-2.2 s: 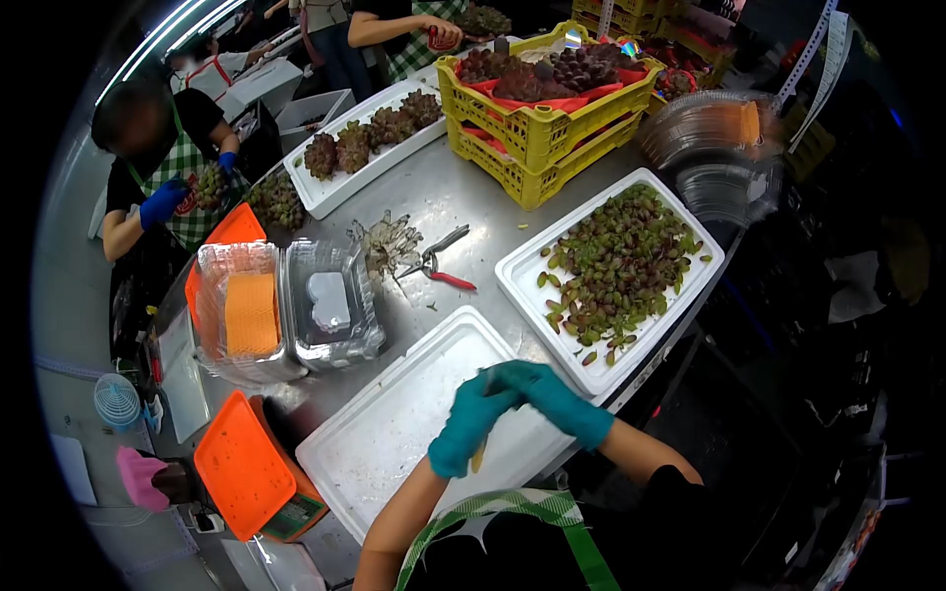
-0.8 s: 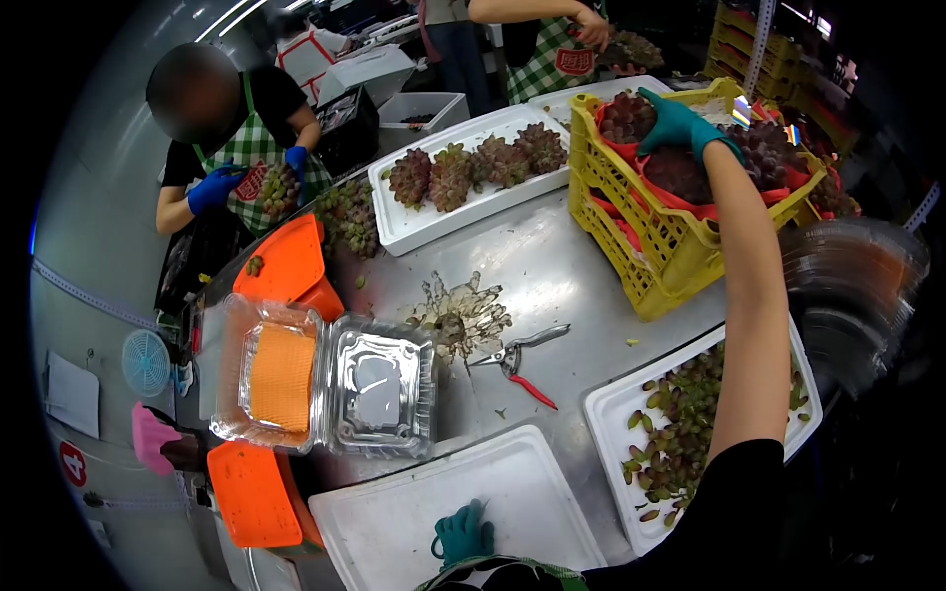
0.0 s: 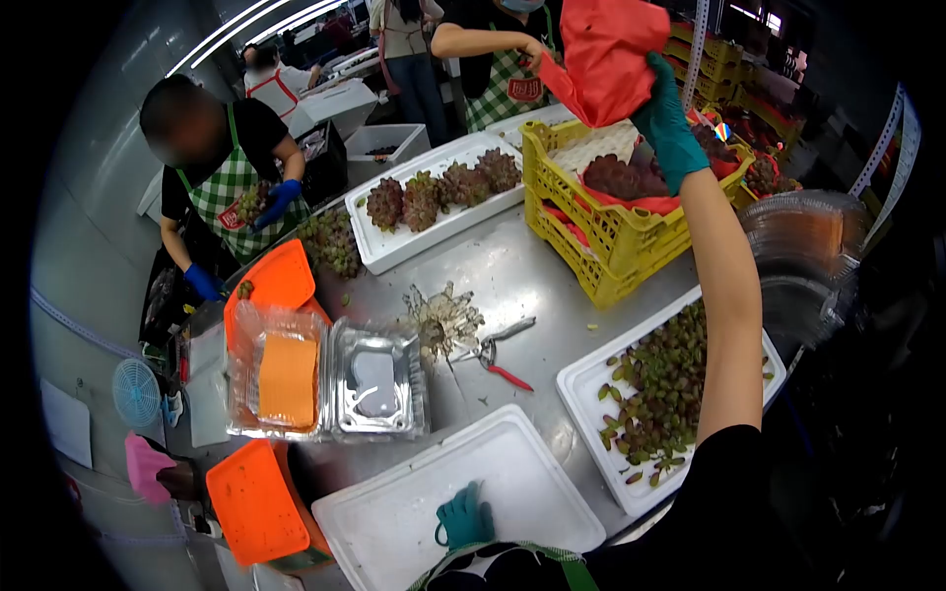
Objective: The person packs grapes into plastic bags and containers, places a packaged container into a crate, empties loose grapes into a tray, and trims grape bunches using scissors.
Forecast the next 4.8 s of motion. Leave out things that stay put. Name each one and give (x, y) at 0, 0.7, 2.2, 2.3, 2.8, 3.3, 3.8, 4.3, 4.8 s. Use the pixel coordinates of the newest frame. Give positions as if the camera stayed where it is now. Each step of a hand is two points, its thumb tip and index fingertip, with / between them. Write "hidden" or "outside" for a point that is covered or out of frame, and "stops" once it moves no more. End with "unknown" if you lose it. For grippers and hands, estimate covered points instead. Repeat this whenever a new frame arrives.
bunch of red grapes: hidden hidden (434, 519) (434, 519) (434, 519) (418, 519) (417, 524) (377, 563) (388, 573)
red paper fruit bag: (606, 56) (435, 513) (605, 447) (590, 441) (713, 235) (705, 253) stops
yellow and green scissors: (449, 526) hidden (470, 513) stops
left hand: (487, 507)/(473, 485) (369, 516)/(405, 496) (420, 574)/(427, 561) (418, 574)/(426, 561) (425, 568)/(432, 555) (424, 564)/(417, 540) (410, 553)/(410, 531) (353, 562)/(379, 537) (347, 583)/(365, 541)
right hand: (651, 58)/(629, 52) (459, 520)/(440, 508) (574, 487)/(578, 479) (562, 473)/(568, 459) (702, 265)/(707, 268) (417, 507)/(420, 472) (414, 519)/(428, 481) outside/(384, 566) (422, 562)/(399, 538)

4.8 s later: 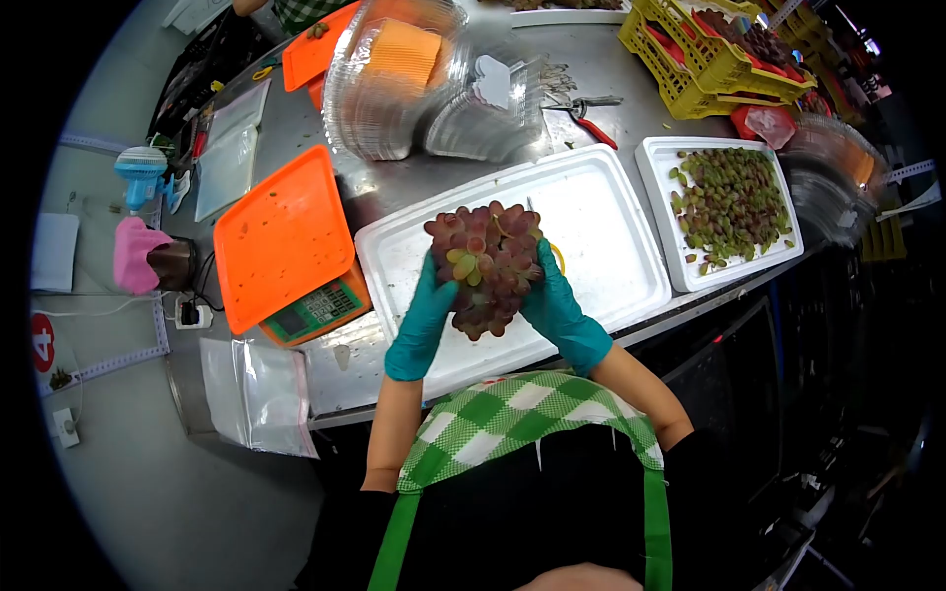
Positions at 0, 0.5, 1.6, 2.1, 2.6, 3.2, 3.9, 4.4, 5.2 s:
bunch of red grapes: (485, 266) (427, 297) (453, 248) (447, 263) (443, 275) (441, 270) (446, 271) (454, 279) (460, 281)
red-handled pruning shears: (579, 111) (579, 111) (621, 114) (540, 240) (531, 247) (527, 246) (518, 234) (518, 242) (516, 250)
left hand: (441, 266)/(453, 232) (432, 283)/(453, 253) (420, 220)/(454, 206) (410, 253)/(440, 236) (404, 268)/(429, 245) (413, 277)/(429, 249) (419, 285)/(422, 248) (434, 302)/(422, 252) (464, 316)/(431, 255)
right hand: (547, 237)/(503, 225) (486, 246)/(487, 229) (623, 128)/(623, 111) (557, 260)/(574, 250) (554, 266)/(565, 245) (552, 266)/(572, 245) (564, 253)/(569, 225) (569, 254)/(563, 225) (559, 246)/(559, 242)

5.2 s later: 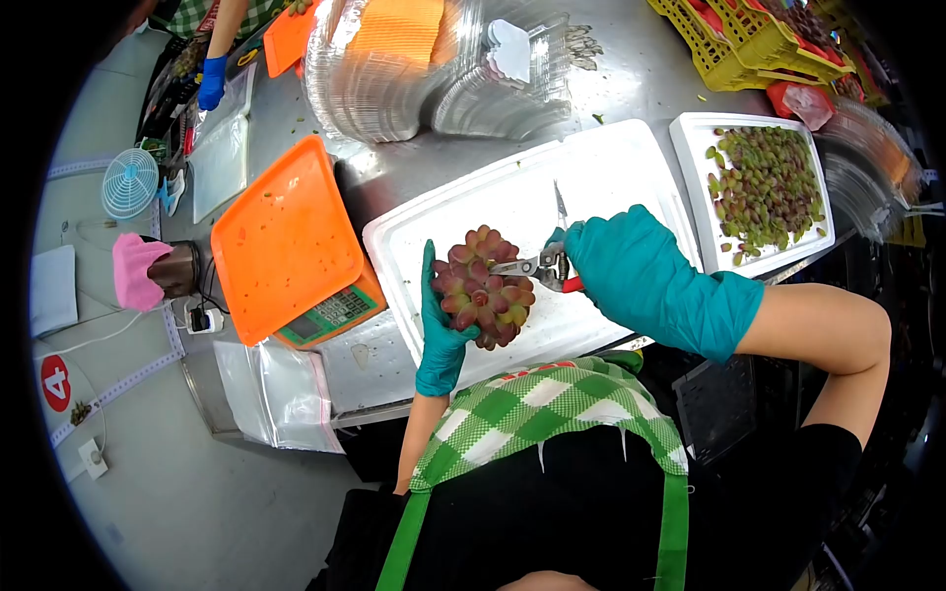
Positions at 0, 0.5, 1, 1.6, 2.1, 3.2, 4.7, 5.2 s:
bunch of red grapes: (483, 285) (486, 295) (489, 305) (490, 278) (493, 267) (482, 278) (461, 246) (497, 256)
red-handled pruning shears: (548, 266) (597, 242) (499, 227) (659, 194) (510, 302) (568, 297) (617, 275) (581, 230)
loose reddish-green grape: hidden hidden hidden hidden hidden hidden (559, 284) (681, 239)
left hand: (489, 331)/(449, 255) (457, 310)/(464, 274) (435, 299)/(474, 267) (437, 267)/(483, 238) (442, 269)/(477, 242) (425, 285)/(461, 241) (410, 268)/(420, 223) (446, 263)/(461, 222)
right hand: (598, 264)/(598, 259) (624, 273)/(636, 236) (515, 254)/(515, 219) (656, 228)/(668, 194) (542, 307)/(526, 267) (629, 276)/(593, 237) (654, 299)/(646, 237) (558, 255)/(553, 233)

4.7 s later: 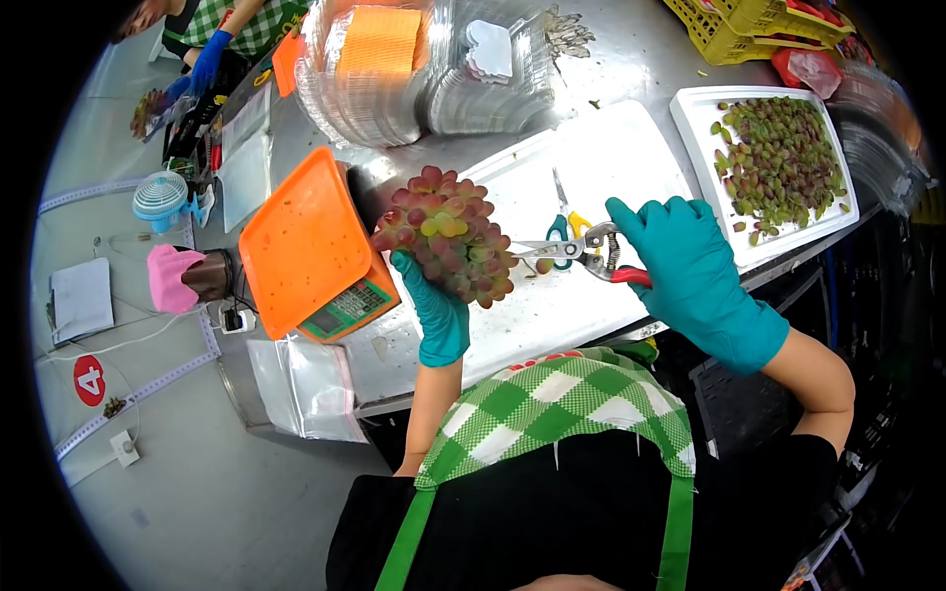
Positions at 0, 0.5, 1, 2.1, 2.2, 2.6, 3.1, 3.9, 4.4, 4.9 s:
bunch of red grapes: (448, 235) (478, 241) (459, 249) (461, 277) (451, 281) (451, 285) (470, 286) (472, 275) (478, 246) (518, 220)
red-handled pruning shears: (594, 251) (559, 210) (539, 204) (493, 204) (500, 238) (495, 254) (475, 259) (561, 193) (590, 214) (597, 193)
loose reddish-green grape: (544, 266) (673, 211) stops
left hand: (397, 256)/(412, 217) (425, 249)/(447, 213) (393, 256)/(441, 205) (408, 265)/(449, 226) (404, 259)/(440, 221) (414, 248)/(457, 220) (436, 245)/(483, 226) (419, 243)/(474, 220) (423, 246)/(477, 215) (477, 239)/(457, 190)
right hand: (638, 275)/(619, 209) (535, 235)/(535, 216) (525, 246)/(517, 225) (516, 250)/(491, 195) (559, 243)/(519, 193) (577, 182)/(499, 169) (546, 187)/(482, 174) (624, 175)/(574, 134) (567, 246)/(567, 203) (579, 214)/(556, 194)

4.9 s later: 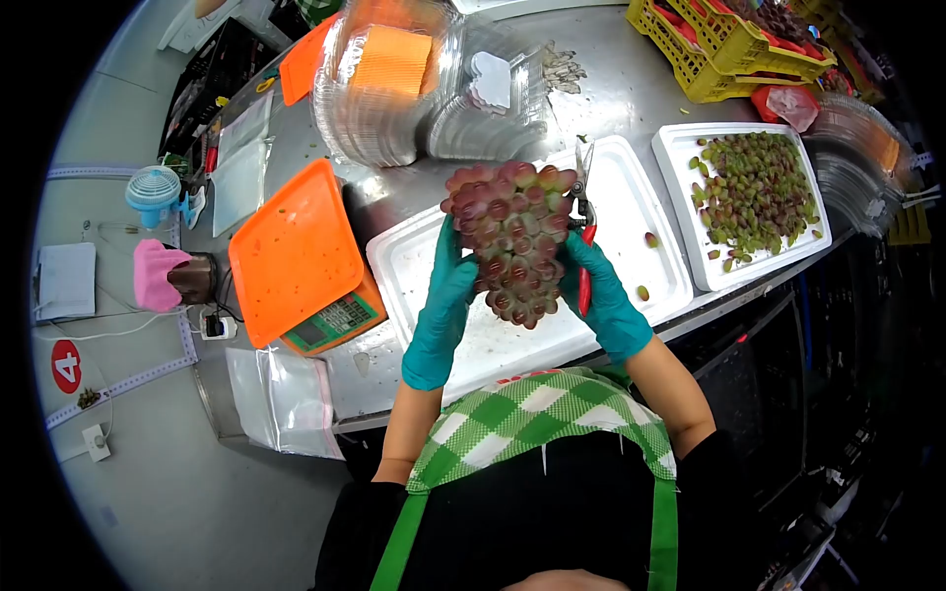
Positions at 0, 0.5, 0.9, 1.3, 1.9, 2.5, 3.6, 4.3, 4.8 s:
bunch of red grapes: (511, 239) (471, 267) (467, 261) (471, 255) (463, 256) (434, 266) (414, 287) (466, 287) (528, 279)
red-handled pruning shears: (584, 217) (566, 225) (705, 209) (698, 216) stops
yellow and green scissors: (551, 252) (551, 252) (551, 252) (551, 252) (551, 252) (559, 248) (553, 270) (541, 284) (578, 277)
left hand: (476, 253)/(455, 209) (453, 250)/(496, 230) (434, 250)/(474, 218) (416, 255)/(453, 220) (408, 256)/(444, 222) (378, 279)/(409, 236) (366, 303)/(402, 252) (402, 303)/(437, 247) (472, 259)/(465, 211)
right hand: (568, 235)/(546, 217) (568, 243)/(539, 233) (686, 224)/(719, 206) (683, 226)/(718, 216) (526, 250)/(535, 210) (555, 263)/(566, 236) (531, 299)/(537, 255) (515, 321)/(535, 248) (579, 265)/(546, 243)

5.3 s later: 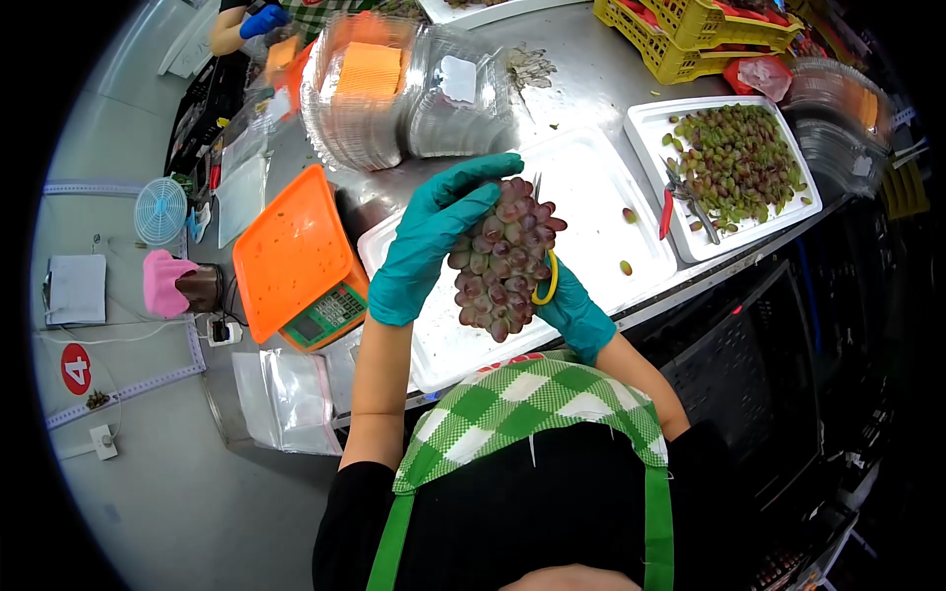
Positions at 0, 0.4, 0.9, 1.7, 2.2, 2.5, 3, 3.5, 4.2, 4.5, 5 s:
bunch of red grapes: (504, 257) (491, 240) (425, 243) (456, 272) (456, 276) (447, 269) (425, 272) (432, 273) (442, 269) stops
yellow and green scissors: (545, 254) (541, 241) (509, 167) (429, 228) (436, 244) (435, 192) (466, 225) (475, 234) (527, 221) (535, 233) (541, 225)
left hand: (495, 187)/(513, 165) (414, 209)/(464, 184) (365, 241)/(427, 193) (392, 257)/(445, 230) (398, 261)/(448, 238) (382, 265)/(436, 231) (364, 273)/(415, 233) (369, 278)/(422, 239) (380, 264)/(430, 225) (385, 263)/(437, 226) (384, 266)/(439, 231)
right hand: (533, 232)/(498, 220) (534, 222)/(497, 213) (502, 196)/(496, 136) (466, 234)/(420, 198) (473, 241)/(432, 223) (468, 205)/(426, 167) (519, 210)/(461, 178) (535, 215)/(475, 182) (575, 228)/(526, 185) (573, 240)/(528, 189) (571, 240)/(535, 185)

